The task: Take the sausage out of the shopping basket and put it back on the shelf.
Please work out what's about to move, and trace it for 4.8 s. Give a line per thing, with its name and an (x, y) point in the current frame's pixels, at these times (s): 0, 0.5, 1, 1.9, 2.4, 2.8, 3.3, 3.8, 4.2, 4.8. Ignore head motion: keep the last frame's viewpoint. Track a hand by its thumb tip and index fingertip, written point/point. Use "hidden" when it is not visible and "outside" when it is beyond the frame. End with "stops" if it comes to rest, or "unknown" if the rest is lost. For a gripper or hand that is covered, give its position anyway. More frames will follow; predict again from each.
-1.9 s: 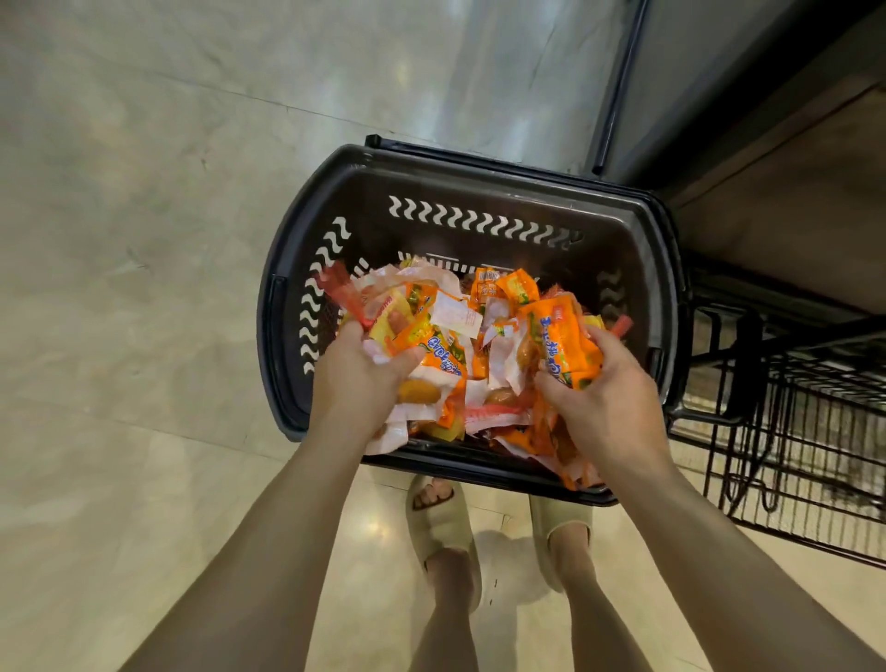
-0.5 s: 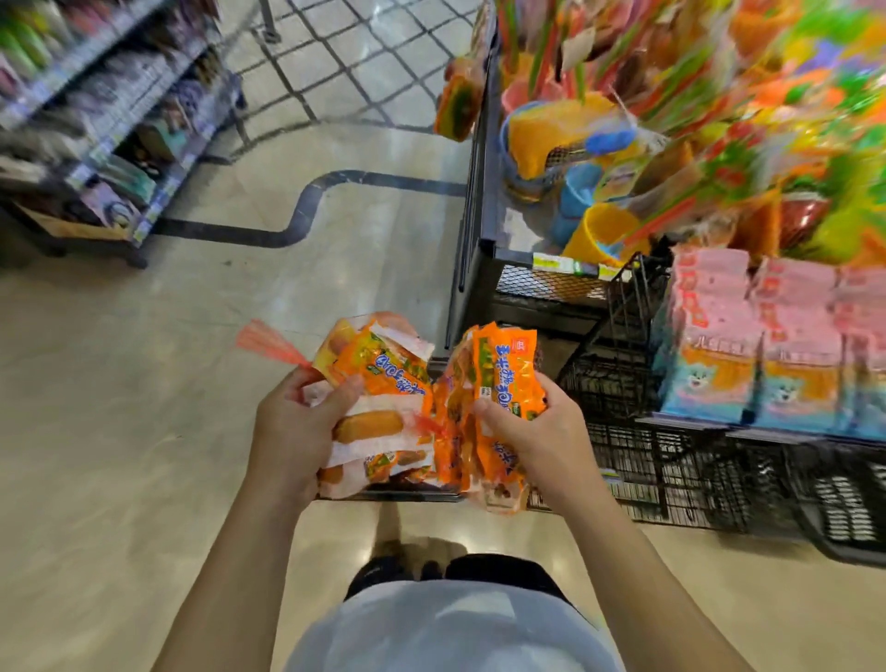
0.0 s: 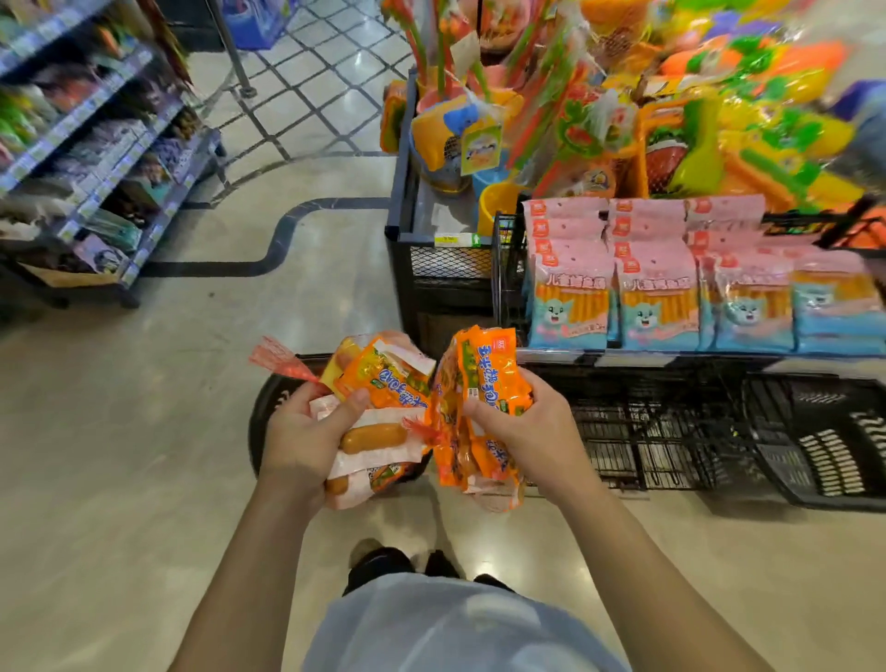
mesh bag of orange sausage packets: (377, 416) (572, 501) (574, 422) (544, 378) (531, 375) (532, 385) stops
mesh bag of orange sausage packets: (479, 413) (675, 508) (652, 427) (602, 386) (588, 378) (597, 393) stops
left hand: (366, 393)/(358, 383) (577, 482)/(560, 473) (580, 412)/(568, 411) (578, 405)/(558, 374) (555, 398)/(536, 368) (552, 435)/(532, 413) (541, 517)/(511, 497) (375, 437)/(353, 410) (262, 423)/(252, 408) (296, 398)/(288, 398)
right hand: (465, 401)/(487, 373) (680, 502)/(686, 477) (657, 422)/(659, 413) (597, 389)/(633, 363) (579, 385)/(607, 365) (637, 456)/(654, 440) (665, 564)/(689, 519) (492, 462)/(516, 426) (354, 422)/(379, 394) (341, 384)/(358, 368)

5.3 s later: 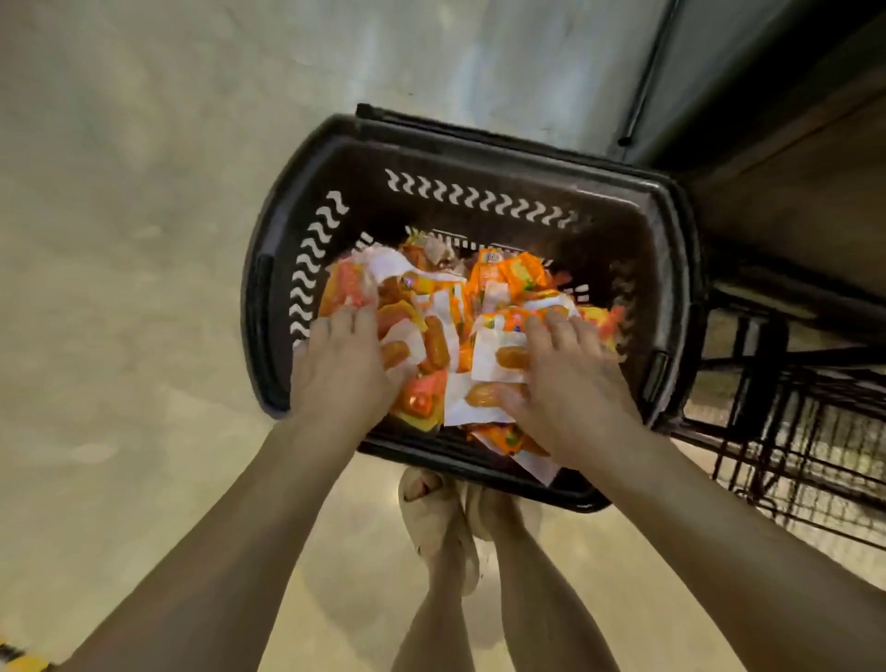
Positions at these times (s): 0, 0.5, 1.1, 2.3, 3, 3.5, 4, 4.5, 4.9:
mesh bag of orange sausage packets: (374, 312) (363, 320) (338, 305) hidden hidden hidden hidden hidden outside
mesh bag of orange sausage packets: (526, 367) (523, 385) (513, 380) hidden hidden hidden hidden hidden outside
left hand: (415, 356)/(368, 301) (406, 348)/(340, 283) (351, 300)/(324, 273) unknown
right hand: (484, 378)/(526, 305) (476, 375)/(528, 316) (469, 366)/(514, 325) unknown

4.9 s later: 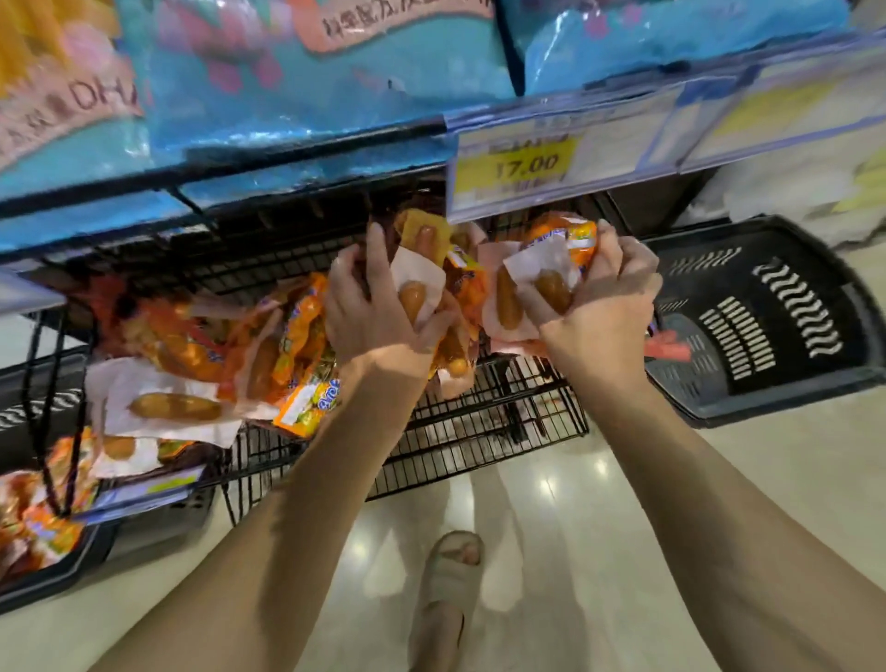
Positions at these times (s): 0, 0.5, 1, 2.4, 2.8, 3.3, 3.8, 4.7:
mesh bag of orange sausage packets: (432, 298) (445, 298) (386, 332) stops
left hand: (445, 314)/(370, 234) (455, 319)/(433, 253) outside unknown
right hand: (521, 289)/(596, 236) (532, 309)/(575, 262) outside unknown

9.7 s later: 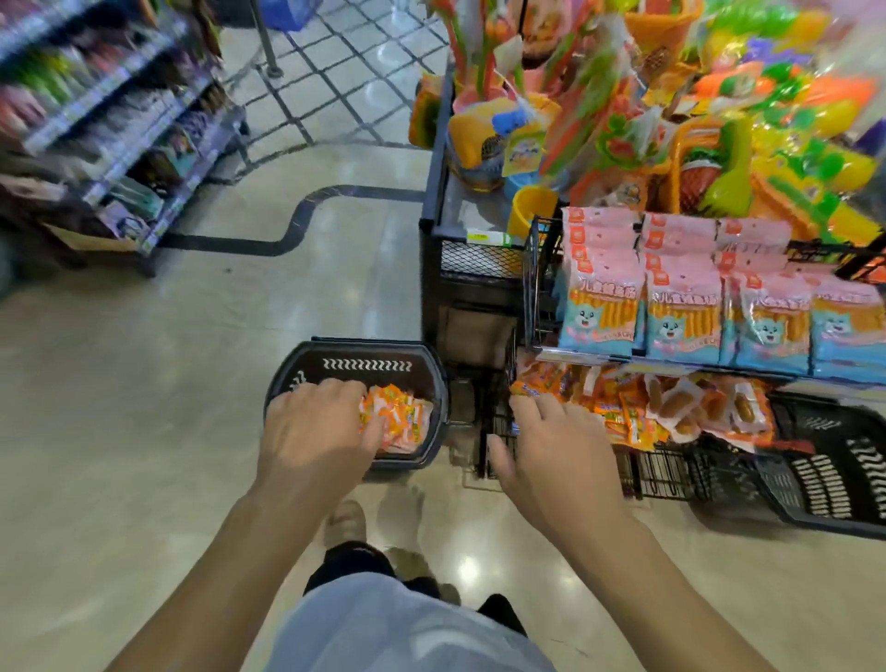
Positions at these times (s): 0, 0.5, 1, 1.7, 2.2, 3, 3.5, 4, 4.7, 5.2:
mesh bag of orange sausage packets: (341, 422) (341, 422) (341, 422) (341, 422) (346, 421) (341, 421) (328, 405) (303, 390) (409, 487) (616, 543)
mesh bag of orange sausage packets: (404, 423) (404, 423) (404, 423) (404, 423) (394, 419) (390, 420) (383, 411) (377, 395) (493, 489) (713, 585)
left hand: (381, 404)/(364, 395) (257, 352)/(247, 348) (299, 378)/(295, 378) (358, 421)/(343, 391) (357, 420)/(347, 399) (357, 429)/(356, 407) (339, 403)/(334, 396) (308, 382)/(300, 379) (413, 470)/(403, 455) (616, 524)/(600, 499)
right hand: (495, 450)/(521, 432) (326, 367)/(350, 348) (341, 377)/(361, 361) (376, 418)/(391, 396) (378, 422)/(404, 406) (382, 435)/(382, 418) (381, 415)/(383, 398) (387, 392)/(399, 385) (505, 486)/(520, 473) (727, 583)/(744, 577)

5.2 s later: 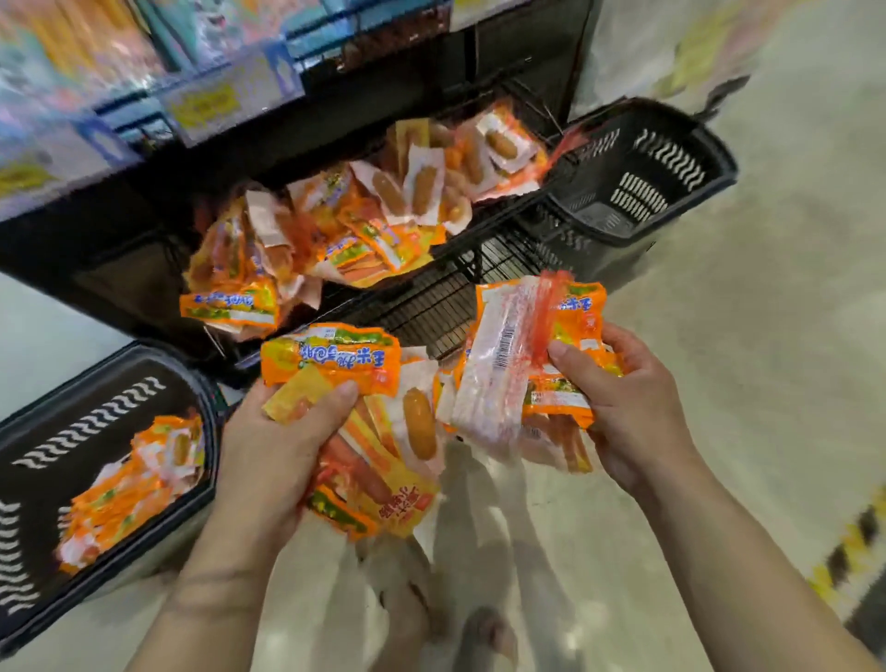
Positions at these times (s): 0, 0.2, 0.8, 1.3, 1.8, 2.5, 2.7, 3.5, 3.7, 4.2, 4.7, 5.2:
mesh bag of orange sausage packets: (357, 423) (415, 339) (429, 186) (424, 152) (416, 182) (428, 189) (430, 184) stops
mesh bag of orange sausage packets: (529, 367) (564, 298) (544, 164) (527, 122) (502, 138) (512, 136) (513, 135) (521, 138) (521, 138) (521, 138) (521, 138) hidden
left hand: (355, 391)/(336, 370) (418, 303)/(393, 286) (442, 154)/(412, 145) (443, 114)/(406, 114) (429, 157)/(388, 177) (452, 167)/(410, 124) (445, 162)/(416, 155) unknown
right hand: (548, 348)/(567, 324) (588, 278)/(603, 260) (565, 143)/(576, 134) (535, 105)/(551, 96) (508, 129)/(546, 83) (472, 151)/(485, 111) (481, 152)/(490, 121) outside unknown

